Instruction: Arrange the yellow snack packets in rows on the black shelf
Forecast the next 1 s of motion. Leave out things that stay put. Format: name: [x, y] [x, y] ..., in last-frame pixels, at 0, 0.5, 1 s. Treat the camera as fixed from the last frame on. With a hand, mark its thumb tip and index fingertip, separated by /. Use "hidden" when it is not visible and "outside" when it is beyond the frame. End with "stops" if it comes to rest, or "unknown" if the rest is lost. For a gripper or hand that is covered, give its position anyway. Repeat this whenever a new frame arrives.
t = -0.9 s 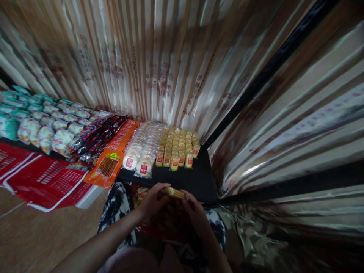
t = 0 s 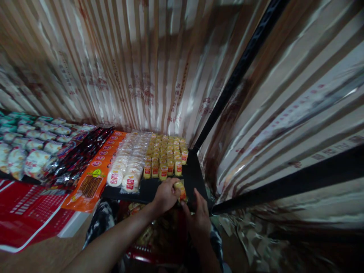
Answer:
yellow snack packet: [180, 190] [193, 175] [187, 163]
left hand: [177, 191]/[180, 182] [189, 181]/[190, 173] [186, 180]/[187, 172]
right hand: [183, 201]/[194, 190] [191, 181]/[196, 176] [185, 165]/[190, 161]

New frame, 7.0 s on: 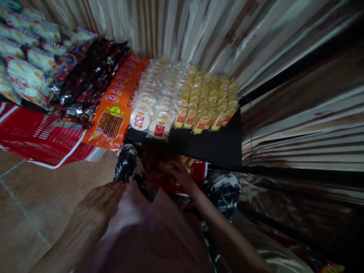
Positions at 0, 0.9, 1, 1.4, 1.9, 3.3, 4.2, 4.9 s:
yellow snack packet: hidden [203, 160] [209, 157] [206, 148] [260, 121] [241, 94] stops
left hand: [115, 206]/[121, 191] [202, 168]/[199, 161] [205, 166]/[203, 159] [198, 160]/[196, 148] [261, 136]/[261, 124] [241, 98]/[243, 98] [245, 155]/[240, 155] [183, 175]/[186, 176]
right hand: [167, 168]/[165, 164] [214, 168]/[205, 159] [215, 165]/[209, 156] [212, 155]/[212, 144] [266, 125]/[264, 118] [244, 97]/[241, 97] [257, 127]/[247, 123] [192, 163]/[187, 160]

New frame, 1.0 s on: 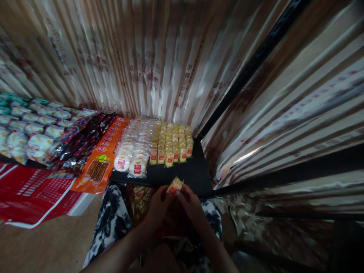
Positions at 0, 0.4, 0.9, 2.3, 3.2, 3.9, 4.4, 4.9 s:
yellow snack packet: [175, 186] [174, 179] [202, 152] [194, 134] stops
left hand: [171, 194]/[172, 188] [168, 190]/[167, 180] [199, 163]/[200, 155] [191, 138]/[194, 137] [199, 179]/[200, 180] [165, 210]/[169, 212] unknown
right hand: [176, 191]/[175, 184] [176, 183]/[178, 174] [203, 154]/[206, 149] [196, 136]/[196, 135] [203, 156]/[200, 154] [173, 197]/[170, 194] unknown

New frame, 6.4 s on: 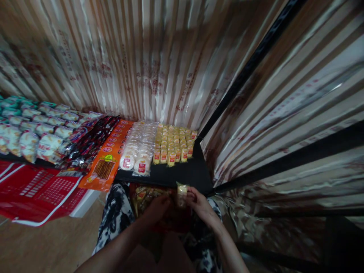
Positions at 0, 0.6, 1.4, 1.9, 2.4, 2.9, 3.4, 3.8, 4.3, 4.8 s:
yellow snack packet: [181, 194] [185, 188] [192, 176] [199, 159] [206, 152] [202, 141] [198, 136] stops
left hand: [168, 202]/[173, 203] [177, 201]/[180, 185] [190, 172]/[190, 172] [199, 155]/[199, 153] [201, 154]/[199, 153] [200, 159]/[204, 157] [198, 150]/[199, 143] [198, 152]/[199, 143] [201, 154]/[202, 148] [204, 159]/[204, 152]
right hand: [183, 196]/[181, 192] [190, 185]/[194, 179] [192, 182]/[193, 173] [199, 164]/[206, 159] [211, 154]/[212, 152] [206, 141]/[206, 139] [201, 139]/[200, 138] [198, 138]/[197, 140] unknown

